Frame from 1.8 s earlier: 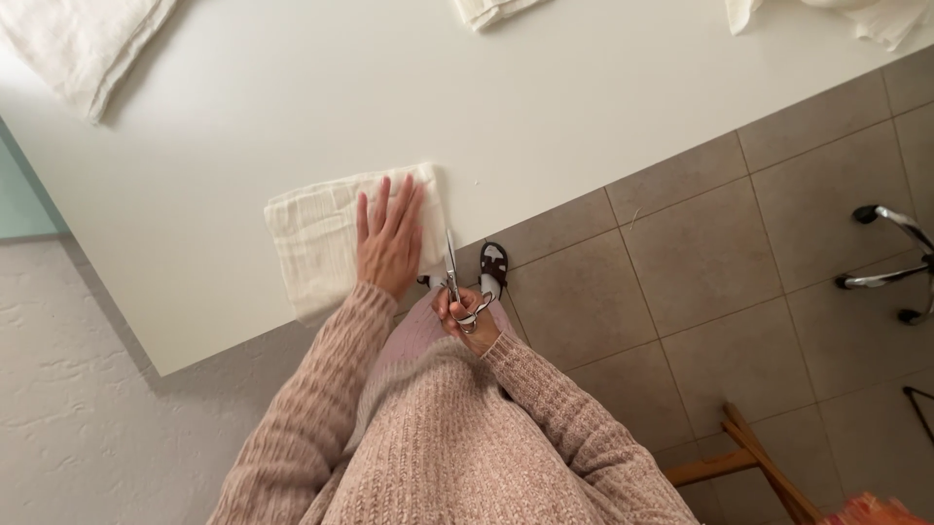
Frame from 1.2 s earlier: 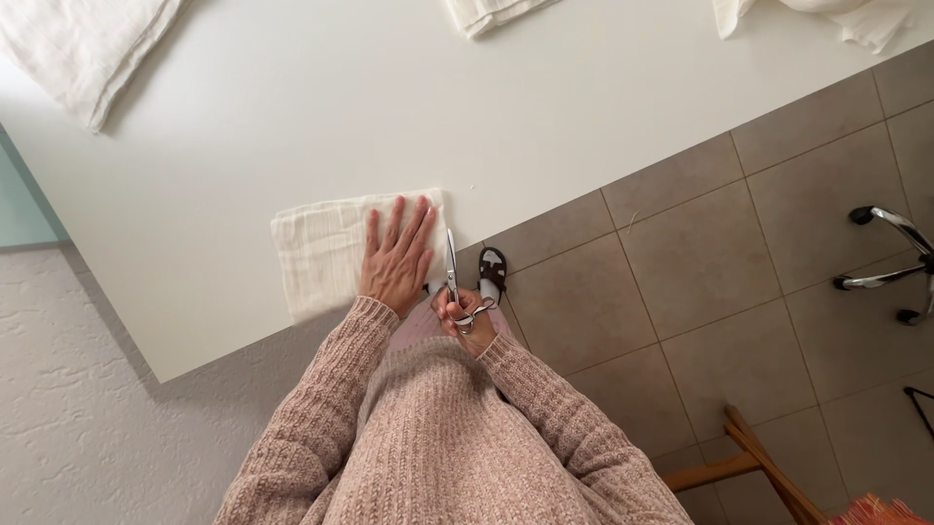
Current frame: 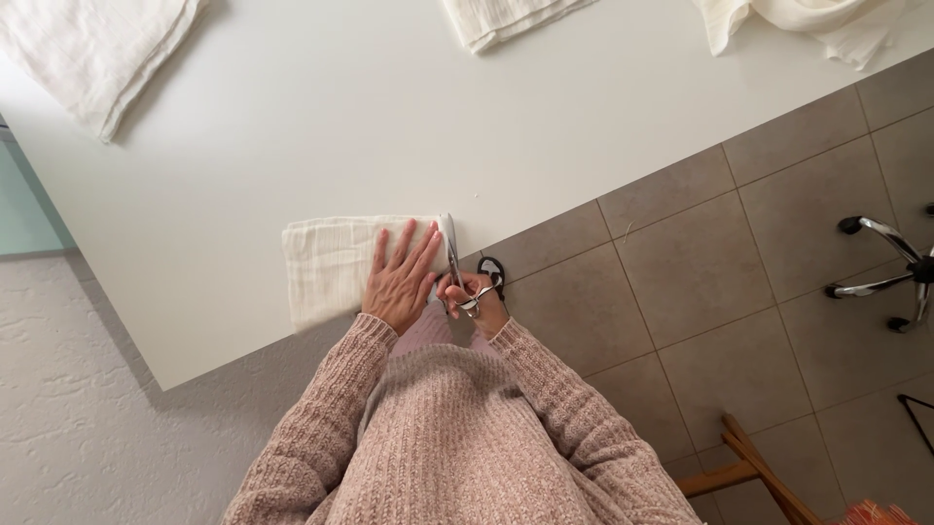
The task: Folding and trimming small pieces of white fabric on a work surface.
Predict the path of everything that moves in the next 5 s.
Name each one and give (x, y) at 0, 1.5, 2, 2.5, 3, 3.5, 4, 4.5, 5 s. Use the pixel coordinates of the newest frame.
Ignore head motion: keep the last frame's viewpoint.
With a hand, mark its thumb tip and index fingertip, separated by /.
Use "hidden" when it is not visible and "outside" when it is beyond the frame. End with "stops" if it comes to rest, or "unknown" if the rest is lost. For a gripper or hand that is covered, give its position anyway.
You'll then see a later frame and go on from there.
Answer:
metal scissors: (454, 261) (530, 160) (547, 155) stops
small white fabric square: (363, 267) (303, 202) (302, 197) (303, 198) (324, 191) (95, 33) outside outside outside
left hand: (435, 272)/(443, 232) (342, 146)/(323, 102) (251, 182)/(239, 141) (221, 174)/(189, 129) (192, 167)/(174, 161) outside outside outside outside
right hand: (444, 288)/(443, 293) (518, 196)/(507, 145) (300, 243)/(292, 185) (295, 246)/(286, 186) (305, 99)/(313, 83) outside outside outside outside

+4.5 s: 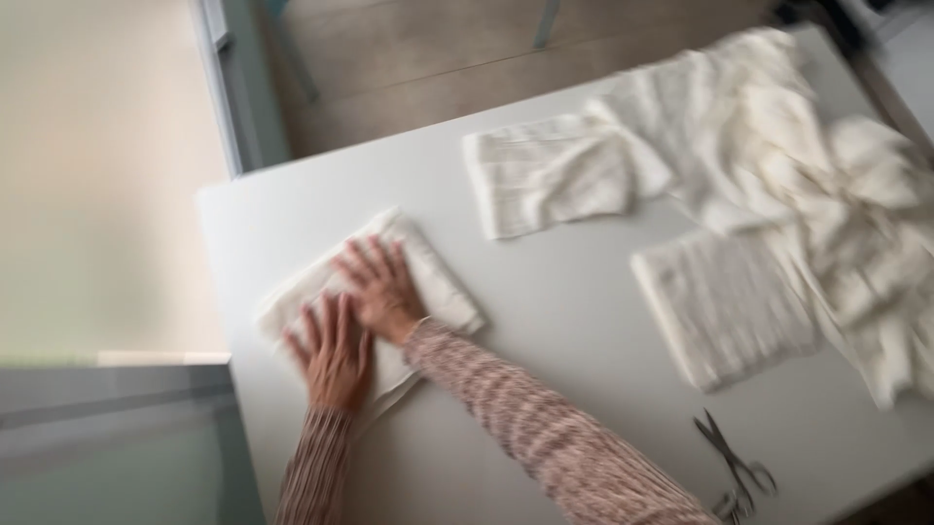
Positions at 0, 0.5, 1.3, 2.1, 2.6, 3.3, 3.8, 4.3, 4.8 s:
small white fabric square: (368, 303) (420, 347) stops
small white fabric square: (725, 303) (725, 303) (702, 286) (696, 382) (609, 449) (604, 434) (632, 418) (623, 404) (597, 409)
left hand: (372, 334)/(347, 297) (520, 360)/(531, 330) (724, 337)/(729, 332) (723, 378)/(723, 372) (682, 367)/(687, 360) outside/(659, 502) (585, 418)/(616, 400) (581, 401)/(597, 394) (592, 492)/(596, 488)
right hand: (342, 293)/(333, 259) (626, 364)/(630, 342) (822, 416)/(844, 392) (866, 449)/(869, 443) (724, 510)/(722, 507) (729, 498)/(722, 487) (779, 385)/(771, 368) (760, 364)/(752, 349) (699, 477)/(693, 466)

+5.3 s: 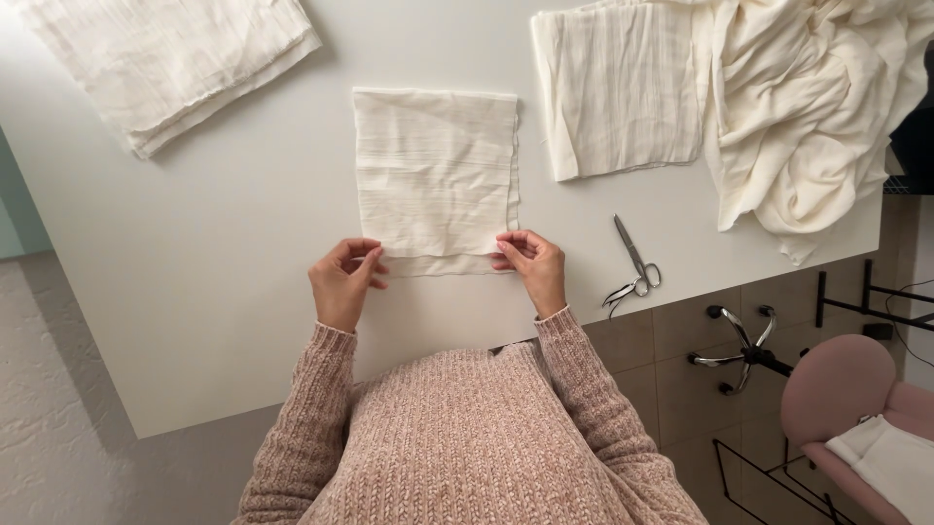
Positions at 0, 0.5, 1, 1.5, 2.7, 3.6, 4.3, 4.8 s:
small white fabric square: (436, 181) (444, 193) (442, 201) (444, 206) (441, 206) (421, 246) (409, 244) (411, 242)
left hand: (378, 250)/(376, 247) (376, 243)/(366, 233) (392, 281)/(382, 278) (397, 290)/(384, 286) (435, 293)/(436, 278) (398, 242)/(375, 202) (397, 236)/(379, 195) (375, 241)/(354, 199)
right hand: (501, 243)/(501, 237) (539, 241)/(540, 231) (506, 272)/(508, 266) (513, 279)/(515, 275) (496, 277)/(493, 273) (473, 253)/(476, 229) (417, 205)/(435, 160) (366, 242)/(373, 185)

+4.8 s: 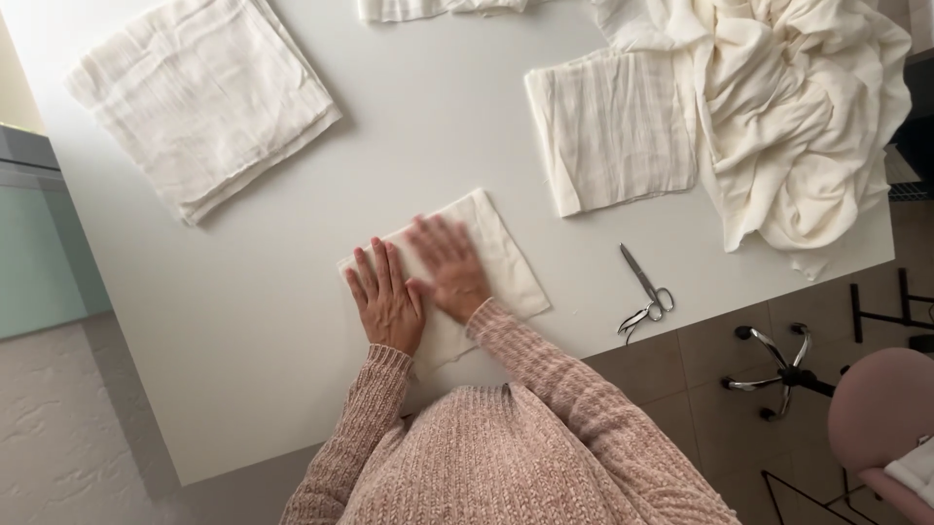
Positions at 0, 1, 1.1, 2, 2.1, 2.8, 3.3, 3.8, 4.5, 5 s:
metal scissors: (647, 284) (647, 284) (647, 284) (647, 284) (647, 284) (642, 284) (637, 319) (578, 408) (595, 387) (605, 377)
small white fabric square: (444, 280) (444, 280) (444, 280) (444, 280) (444, 280) (444, 280) (444, 280) (444, 280) (475, 290) (482, 290)
left hand: (410, 280)/(389, 244) (435, 309)/(419, 272) (436, 310)/(420, 273) (454, 325)/(455, 290) (457, 323)/(456, 287) (516, 251)/(506, 212) (523, 268)/(517, 229) (408, 312)/(414, 275) (553, 324)/(549, 283) (563, 320)/(558, 280)
right hand: (402, 281)/(405, 229) (434, 293)/(442, 242) (458, 278)/(470, 232) (466, 289)/(476, 249) (533, 270)/(550, 238) (623, 291)/(638, 282) (612, 315)/(604, 312) (544, 424)/(544, 404) (562, 400)/(540, 396) (571, 395)/(538, 390)

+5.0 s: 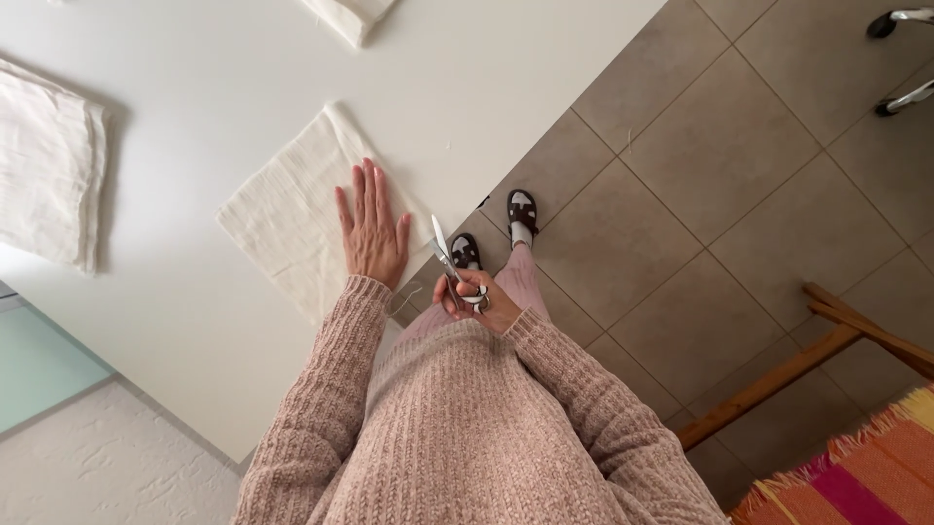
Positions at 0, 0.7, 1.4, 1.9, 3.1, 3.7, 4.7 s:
small white fabric square: (327, 216) (326, 220) (333, 239) (338, 243) (339, 249) (342, 253) (357, 267)
left hand: (409, 210)/(381, 167) (400, 212)/(369, 170) (411, 240)/(387, 199) (417, 247)/(394, 205) (423, 258)/(406, 214) (425, 268)/(413, 223) (420, 250)/(411, 208)
right hand: (460, 289)/(440, 293) (462, 278)/(457, 289) (463, 288)/(445, 301) (463, 298)/(451, 312) (457, 284)/(447, 299) stops

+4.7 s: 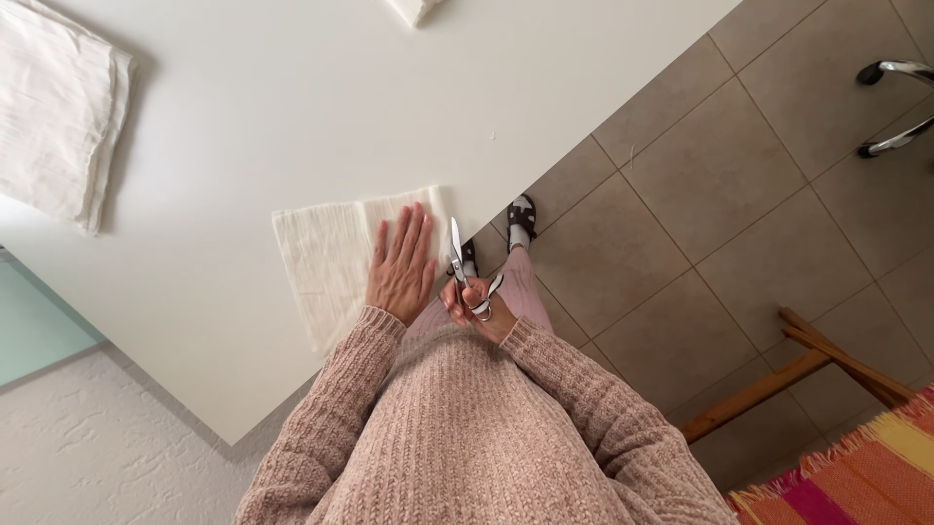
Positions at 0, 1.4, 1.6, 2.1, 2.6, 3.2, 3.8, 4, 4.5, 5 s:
metal scissors: (458, 267) (465, 253) (471, 252) (480, 239) (504, 139) (496, 107) stops
small white fabric square: (365, 265) (369, 275) (370, 275) (370, 272) (305, 213) (299, 185) (49, 149) outside outside outside
left hand: (434, 257)/(430, 215) (433, 274)/(438, 231) (433, 275)/(437, 233) (431, 268)/(434, 228) (335, 161)/(296, 126) (224, 182)/(208, 175) outside outside outside outside
right hand: (465, 288)/(451, 303) (459, 275)/(454, 285) (454, 276)/(459, 286) (459, 263)/(459, 269) (505, 174)/(478, 128) (225, 169)/(171, 117) (22, 76)/(17, 57) outside outside (36, 33)/outside

